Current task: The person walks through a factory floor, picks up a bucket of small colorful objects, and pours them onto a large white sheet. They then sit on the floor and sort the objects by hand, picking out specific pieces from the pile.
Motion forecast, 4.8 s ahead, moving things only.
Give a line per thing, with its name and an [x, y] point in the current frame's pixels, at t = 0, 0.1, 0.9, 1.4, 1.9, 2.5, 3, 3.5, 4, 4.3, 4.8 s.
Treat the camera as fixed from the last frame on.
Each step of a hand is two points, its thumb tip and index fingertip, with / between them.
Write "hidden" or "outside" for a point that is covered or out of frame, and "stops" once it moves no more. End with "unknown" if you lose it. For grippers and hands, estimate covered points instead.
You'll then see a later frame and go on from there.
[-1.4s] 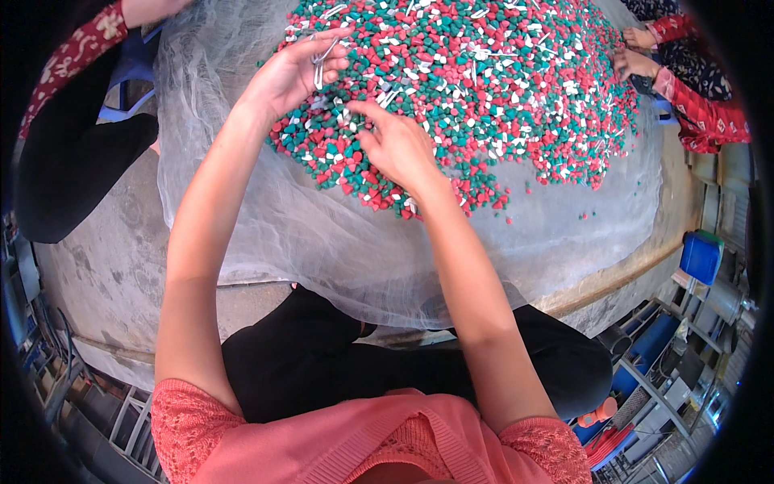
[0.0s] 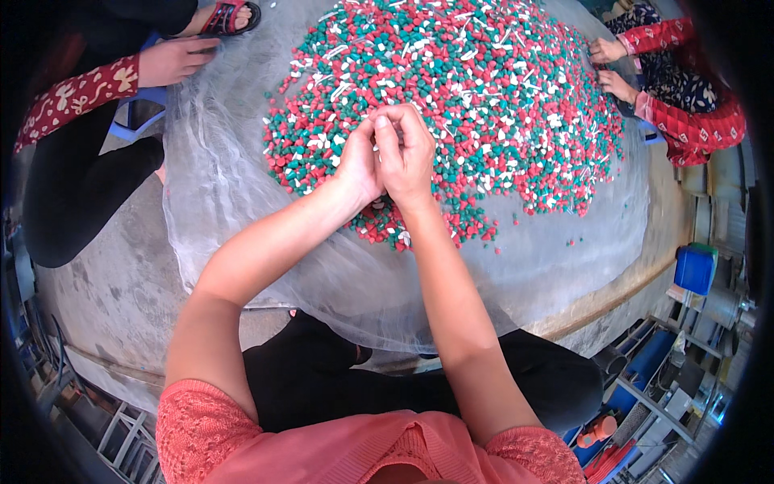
bunch of white sticks: hidden hidden hidden hidden hidden hidden hidden hidden [378, 162] [357, 154] [322, 141]
left hand: [374, 114]/[401, 118] [371, 115]/[397, 118] outside [423, 127]/[433, 100] [340, 129]/[360, 130] [390, 135]/[397, 128] [387, 129]/[396, 117] [385, 130]/[395, 123] [405, 147]/[407, 143] [423, 188]/[419, 173] [339, 116]/[347, 127]
right hand: [386, 122]/[387, 120] [401, 120]/[398, 116] [506, 183]/[508, 173] [441, 138]/[455, 117] [463, 171]/[449, 157] [473, 152]/[473, 145] [468, 138]/[473, 137] [443, 156]/[443, 145] [457, 182]/[452, 183] [436, 195]/[440, 191] [434, 152]/[430, 147]

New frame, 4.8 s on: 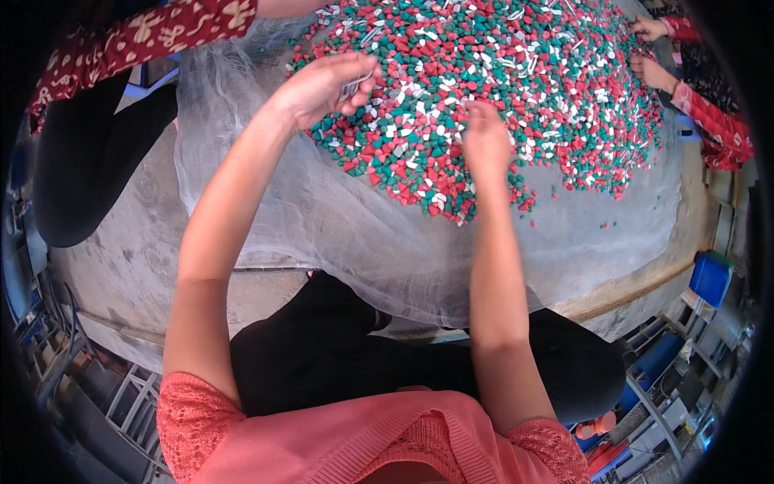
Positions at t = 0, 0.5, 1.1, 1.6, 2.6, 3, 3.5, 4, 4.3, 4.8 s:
bunch of white sticks: [352, 87] [328, 89] [303, 91] [374, 107] [339, 81] [348, 80] [345, 81] [347, 81] [341, 80] hidden
left hand: [372, 60]/[381, 74] [332, 49]/[332, 66] [310, 52]/[334, 67] [361, 74]/[392, 78] [342, 46]/[361, 49] [346, 51]/[366, 55] stops
right hand: [475, 109]/[470, 104] [429, 118]/[430, 110] [383, 115]/[390, 110] [434, 82]/[436, 59] [496, 69]/[498, 64] [502, 46]/[514, 50] [485, 54]/[493, 56] [550, 68]/[556, 76] [572, 77]/[567, 78] [516, 77]/[519, 81]

